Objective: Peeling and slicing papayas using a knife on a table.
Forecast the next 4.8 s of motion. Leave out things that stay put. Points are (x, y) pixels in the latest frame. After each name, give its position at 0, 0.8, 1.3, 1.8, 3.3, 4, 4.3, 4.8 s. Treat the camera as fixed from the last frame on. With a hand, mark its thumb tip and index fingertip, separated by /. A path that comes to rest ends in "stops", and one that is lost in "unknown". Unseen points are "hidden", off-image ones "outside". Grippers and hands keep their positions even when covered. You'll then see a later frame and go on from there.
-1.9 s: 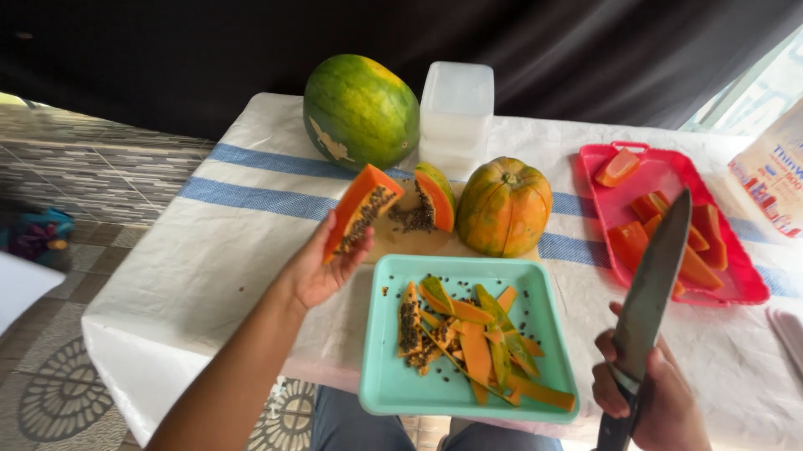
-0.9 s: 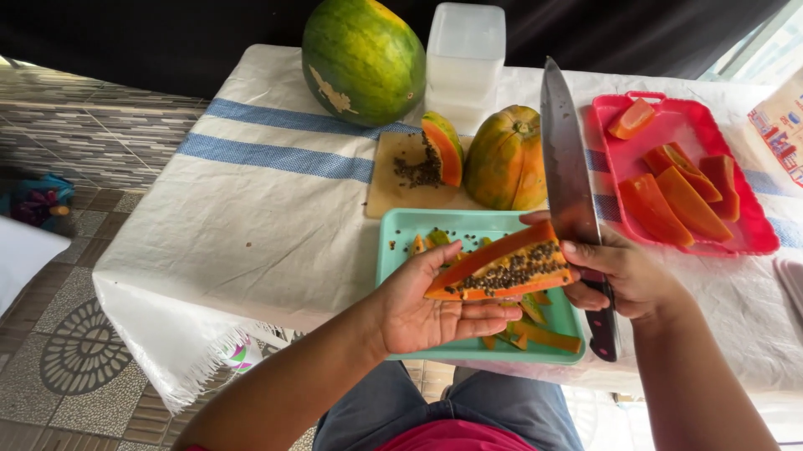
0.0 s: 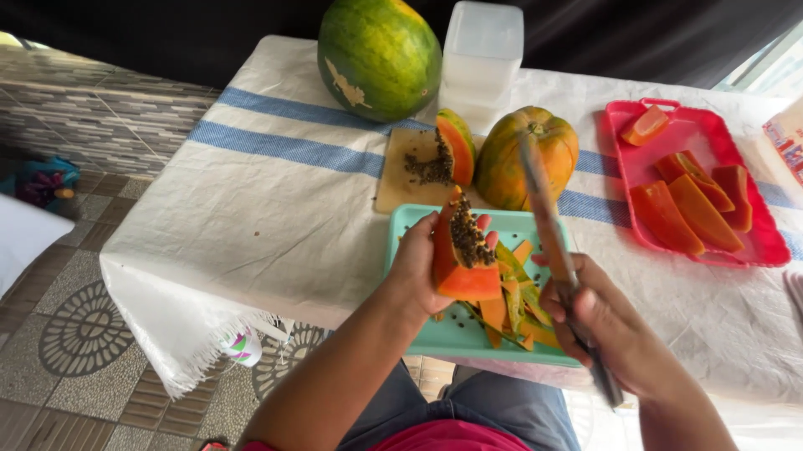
large kitchen knife with black handle: (561, 263) (507, 324) (508, 325) (509, 314) (531, 294) (530, 300) (534, 289) (532, 292)
papaya wedge: (464, 251) (456, 245) (456, 247) (458, 245) (459, 255) (456, 259) (457, 264) (457, 268)
left hand: (439, 214)/(467, 206) (444, 208)/(475, 206) (443, 206)/(477, 207) (447, 204)/(477, 211) (454, 208)/(485, 221) (453, 211)/(497, 224) (453, 215)/(482, 231) (456, 220)/(487, 236)
right hand: (581, 299)/(532, 267) (529, 359)/(520, 307) (529, 359)/(518, 308) (528, 347)/(521, 300) (537, 326)/(536, 282) (537, 325)/(531, 289) (538, 317)/(538, 277) (539, 322)/(535, 283)

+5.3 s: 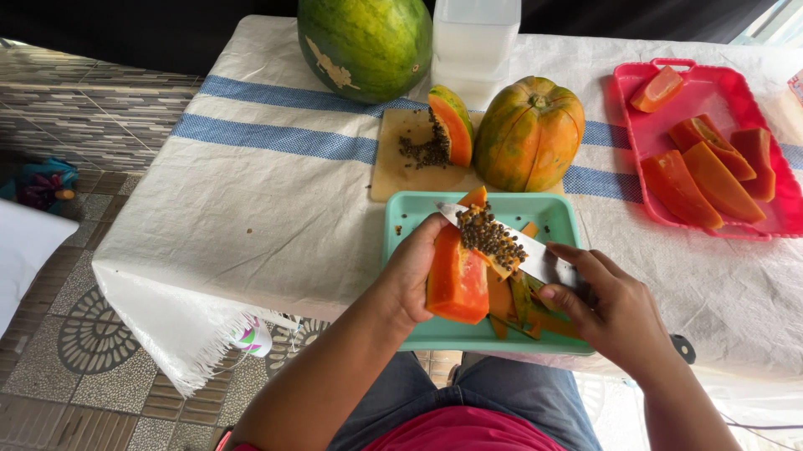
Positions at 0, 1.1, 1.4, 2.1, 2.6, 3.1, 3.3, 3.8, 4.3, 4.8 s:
large kitchen knife with black handle: (542, 263) (584, 274) (595, 269) (564, 259) (531, 247) (551, 222) (471, 277) (461, 312) (459, 315) (459, 301)
papaya wedge: (458, 263) (460, 280) (448, 274) (457, 287) (465, 298) (488, 222) (471, 235) (464, 250) (461, 252) (468, 260)
left hand: (461, 212)/(474, 229) (454, 230)/(492, 230) (435, 227)/(469, 226) (464, 238)/(495, 245) (487, 249)/(518, 259) (440, 204)/(468, 216) (438, 207)/(455, 230) (435, 190)/(445, 208) (442, 191)/(444, 199) (460, 201)/(463, 202)
right hand: (547, 294)/(552, 249) (566, 283)/(567, 247) (585, 278)/(588, 240) (577, 281)/(544, 258) (544, 265)/(514, 247) (565, 267)/(558, 216) (492, 315)/(499, 248) (487, 347)/(485, 270) (484, 353)/(484, 274) (492, 341)/(486, 270)

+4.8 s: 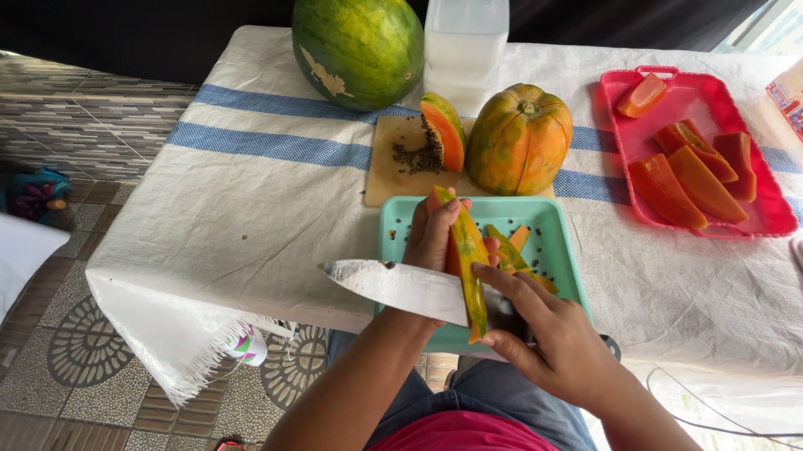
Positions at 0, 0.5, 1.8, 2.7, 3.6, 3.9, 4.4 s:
large kitchen knife with black handle: (454, 299) (460, 278) (483, 222) (542, 203) (459, 304) (457, 325) (457, 318)
papaya wedge: (463, 259) (465, 264) (474, 273) (442, 263) (439, 232) (437, 241) (436, 238)
left hand: (455, 201)/(457, 203) (467, 211)/(466, 202) (465, 211)/(480, 201) (433, 209)/(466, 219) (408, 187)/(454, 187) (404, 188)/(429, 195) (406, 188)/(447, 184)
right hand: (486, 337)/(480, 269) (500, 316)/(486, 254) (509, 251)/(488, 211) (541, 241)/(519, 223) (474, 336)/(471, 265) (476, 355)/(466, 278) (472, 346)/(466, 281)

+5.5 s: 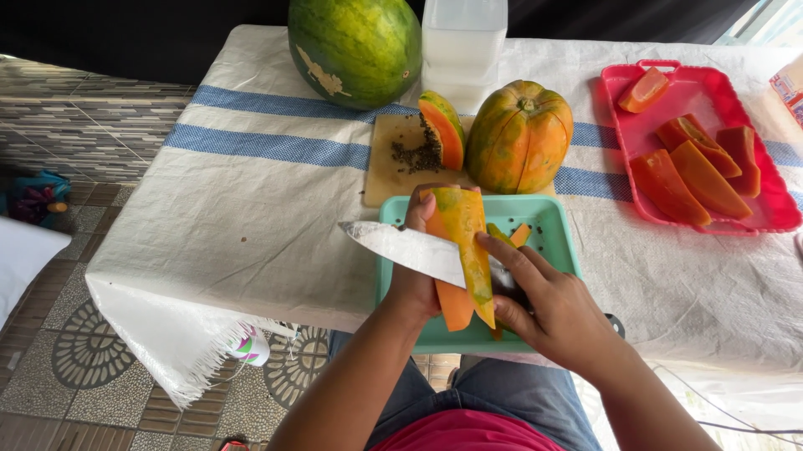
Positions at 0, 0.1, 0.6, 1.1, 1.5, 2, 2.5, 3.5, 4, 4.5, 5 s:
large kitchen knife with black handle: (458, 264) (458, 258) (469, 238) (468, 244) (478, 225) (520, 202) (567, 202) (468, 296) (465, 268) (475, 252) (483, 237)
papaya wedge: (455, 254) (457, 256) (456, 268) (450, 266) (455, 271) (439, 263) (432, 262) (449, 259) (453, 263) (455, 268) (459, 273)
left hand: (434, 201)/(452, 199) (435, 201)/(451, 199) (444, 200)/(461, 208) (442, 198)/(468, 208) (457, 205)/(480, 206) (433, 197)/(464, 206) (411, 198)/(456, 208) (427, 193)/(462, 206) (429, 196)/(464, 205) (440, 197)/(472, 207) (455, 199)/(480, 209)
right hand: (493, 301)/(485, 236) (495, 295)/(488, 233) (506, 274)/(485, 224) (505, 275)/(485, 228) (508, 260)/(494, 222) (533, 244)/(532, 201) (576, 238)/(556, 239) (482, 322)/(467, 261) (485, 297)/(476, 242) (496, 281)/(483, 229) (499, 269)/(489, 217)

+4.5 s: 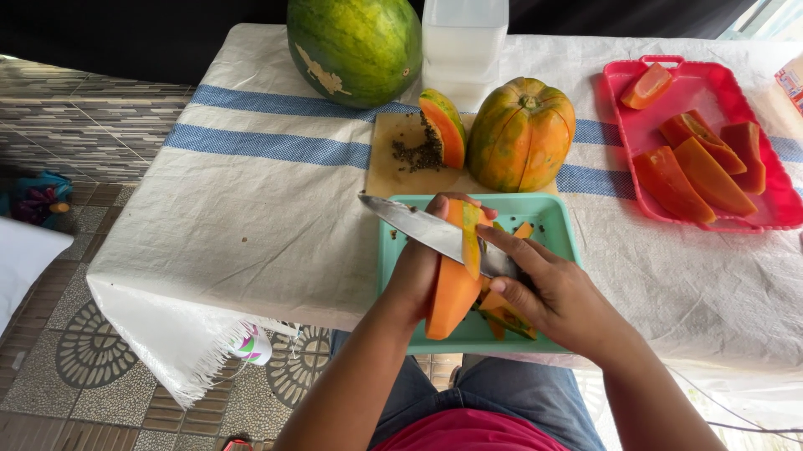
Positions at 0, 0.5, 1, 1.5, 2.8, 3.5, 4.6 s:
large kitchen knife with black handle: (477, 253) (485, 238) (503, 215) (515, 218) (530, 240) (571, 232) (629, 222)
papaya wedge: (457, 269) (460, 274) (458, 271) (452, 270) (458, 269) (542, 235) (600, 208)
left hand: (441, 198)/(474, 208) (457, 200)/(482, 210) (443, 201)/(476, 215) (444, 204)/(471, 220) (443, 197)/(477, 212) (512, 185)/(512, 184) (492, 244)/(496, 219)
right hand: (498, 282)/(484, 229) (501, 270)/(491, 218) (512, 255)/(516, 197) (521, 251)/(518, 206) (501, 274)/(503, 212) (551, 226)/(522, 229) (618, 199)/(586, 213)

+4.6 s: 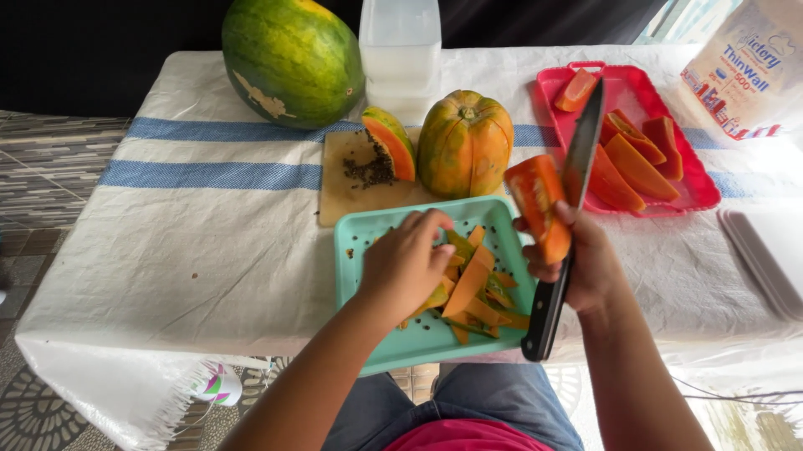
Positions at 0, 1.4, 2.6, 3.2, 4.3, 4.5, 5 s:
large kitchen knife with black handle: (567, 219) (647, 181) (639, 177) (633, 179) stops
papaya wedge: (541, 208) (579, 111) stops
left hand: (446, 253)/(448, 228) (398, 146)/(389, 88) (391, 145)/(393, 118) (359, 125)/(374, 107) (372, 110)/(374, 96) (378, 110)/(379, 110) (377, 126)/(390, 127)
right hand: (555, 199)/(529, 214) (642, 186)/(616, 156) (634, 178)/(609, 152) (629, 180)/(604, 154) (619, 181)/(594, 157) stops

